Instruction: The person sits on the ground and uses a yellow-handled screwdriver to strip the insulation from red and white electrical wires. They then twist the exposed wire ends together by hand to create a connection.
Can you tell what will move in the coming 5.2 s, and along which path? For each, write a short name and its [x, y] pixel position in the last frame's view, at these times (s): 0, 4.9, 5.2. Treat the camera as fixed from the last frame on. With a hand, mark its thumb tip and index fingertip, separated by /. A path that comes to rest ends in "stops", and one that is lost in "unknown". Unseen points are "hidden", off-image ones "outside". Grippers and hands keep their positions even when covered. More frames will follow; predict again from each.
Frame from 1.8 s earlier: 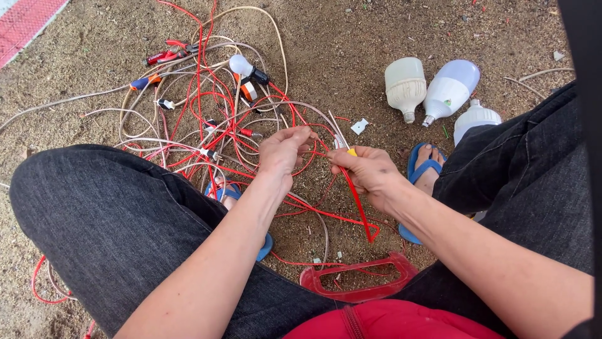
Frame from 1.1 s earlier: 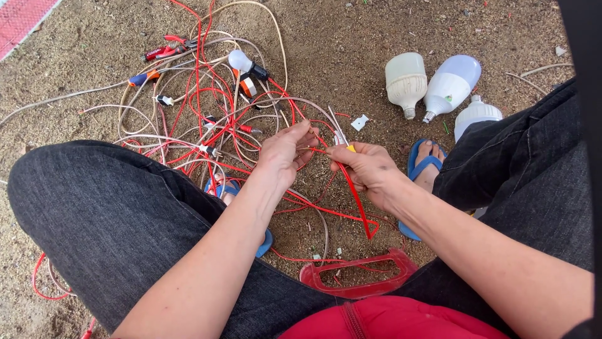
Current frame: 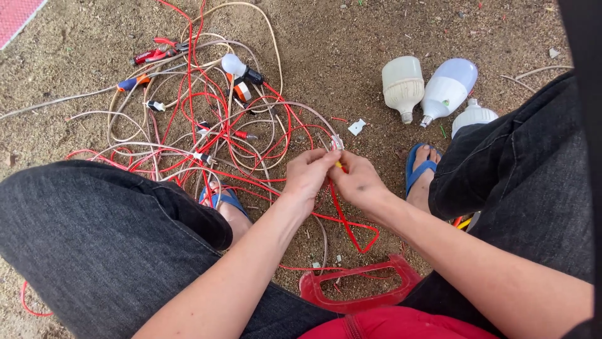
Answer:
yellow-handled screwdriver: [338, 164] [286, 161] [310, 161]
red electrical wire: [340, 209] [318, 204] [331, 205]
left hand: [339, 150]/[330, 155] [275, 146]/[292, 150] [299, 145]/[311, 147]

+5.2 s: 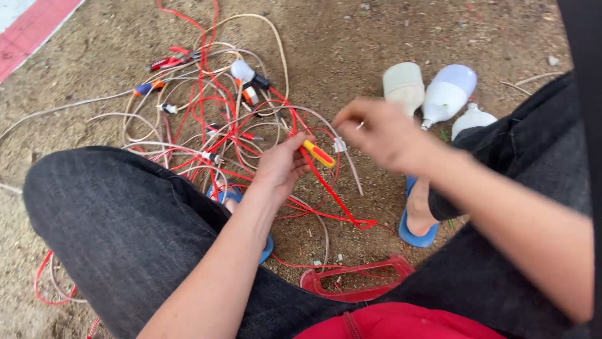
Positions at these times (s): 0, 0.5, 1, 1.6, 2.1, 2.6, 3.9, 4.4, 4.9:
yellow-handled screwdriver: [310, 147] [327, 154] [344, 141] [349, 138] [342, 140] [343, 141] [344, 146] stops
red electrical wire: [329, 188] [337, 198] [339, 188] [362, 195] [358, 196] [354, 199] [359, 204] stops
brass plug pin: hidden hidden [305, 122] [315, 128] [297, 128] [301, 128] [302, 133] [306, 136] [312, 136]
left hand: [300, 131]/[311, 135] [322, 138]/[325, 143] [311, 125]/[322, 129] [326, 130]/[329, 133] [297, 130]/[295, 115] [304, 130]/[293, 112] [299, 132]/[291, 123] [304, 136]/[289, 121] [307, 137]/[290, 121]
right hand: [356, 125]/[345, 123] [334, 163]/[332, 162] [334, 149]/[331, 150] [335, 141]/[334, 142] [329, 143]/[327, 145] [333, 146]/[329, 149] [332, 149]/[331, 152] [329, 153]/[334, 162] [329, 150]/[334, 161]

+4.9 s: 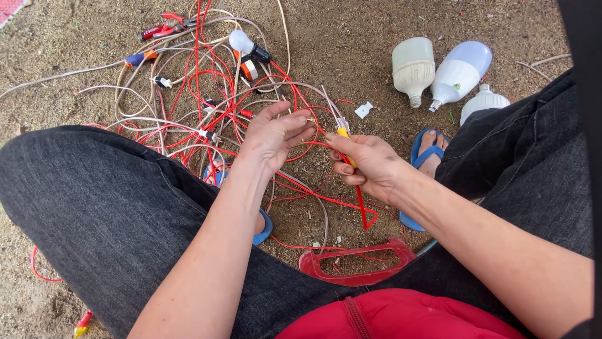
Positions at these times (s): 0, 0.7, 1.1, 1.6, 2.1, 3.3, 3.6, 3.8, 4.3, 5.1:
yellow-handled screwdriver: [342, 134] [342, 133] [342, 133] [345, 132] [346, 132] [353, 132] [353, 131] [353, 131] [356, 127] [358, 127]
red electrical wire: [359, 194] [360, 193] [360, 193] [366, 193] [371, 198] [375, 210] [368, 199] [363, 193] [355, 188] [351, 187]
brass plug pin: [309, 120] [312, 121] [313, 122] [315, 122] [318, 126] [328, 128] [325, 122] [324, 121] [320, 118] [324, 114]
left hand: [303, 120]/[285, 103] [307, 118]/[291, 107] [307, 119]/[291, 105] [312, 121]/[304, 103] [315, 125]/[316, 117] [330, 131]/[328, 121] [328, 127]/[328, 117] [325, 126]/[328, 116] [322, 125]/[325, 112] [325, 123]/[328, 109]
right hand: [327, 134]/[332, 145] [326, 134]/[332, 145] [325, 134]/[334, 145] [325, 138]/[335, 145] [330, 142]/[335, 145] [337, 140]/[340, 142] [336, 134]/[341, 140] [334, 131]/[340, 139] [331, 127]/[336, 135] [332, 122]/[337, 131]

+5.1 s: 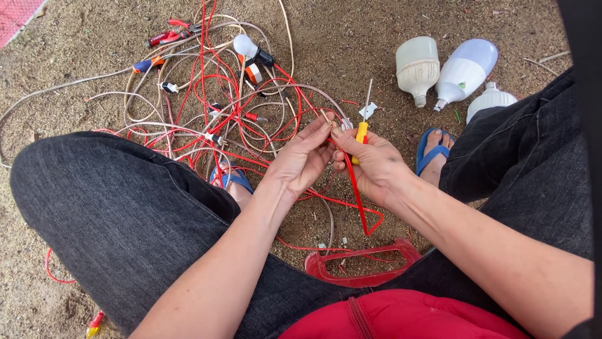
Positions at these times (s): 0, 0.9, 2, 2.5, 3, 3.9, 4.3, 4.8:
yellow-handled screwdriver: [362, 129] [389, 132] [388, 159] stops
red electrical wire: [356, 190] [340, 152] [320, 142] [325, 148] [342, 170] [346, 186] stops
brass plug pin: [327, 118] [304, 94] [308, 115] [311, 118] [315, 116] [310, 123] stops
left hand: [329, 127]/[331, 112] [302, 103]/[305, 92] [304, 122]/[312, 116] [306, 125]/[314, 118] [311, 127]/[320, 115] [308, 132]/[310, 118] stops
right hand: [335, 126]/[341, 135] [378, 133]/[381, 136] [386, 110]/[386, 107] [371, 109]/[373, 112] [357, 85]/[351, 87] [351, 125]/[342, 122] [338, 131]/[336, 129] [349, 124]/[345, 122]

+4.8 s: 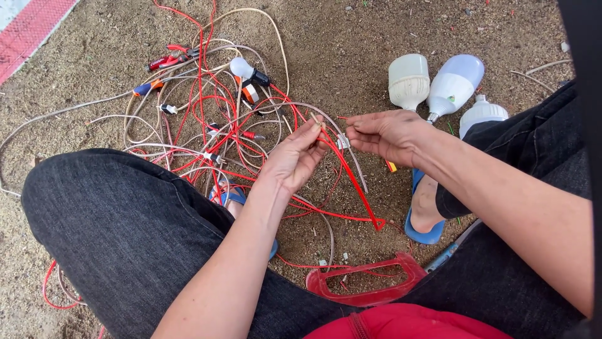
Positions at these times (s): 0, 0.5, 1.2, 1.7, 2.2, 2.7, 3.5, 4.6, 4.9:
red electrical wire: [354, 181] [355, 180] [355, 181] [354, 179] [357, 181] [358, 178] [325, 129] [379, 218] [376, 189]
left hand: [314, 128]/[316, 117] [314, 129]/[316, 117] [315, 128]/[317, 117] [314, 128]/[316, 116] [322, 125]/[323, 112] [319, 123]/[321, 110] [314, 118]/[315, 108] [317, 125]/[317, 117] [327, 120]/[328, 108]
right hand: [355, 122]/[350, 121] [349, 125]/[346, 121] [350, 117]/[347, 117] [345, 113]/[341, 108] [331, 117]/[333, 110] [341, 108]/[338, 106] [329, 151]/[310, 144] [320, 153]/[323, 144] [337, 121]/[336, 118]

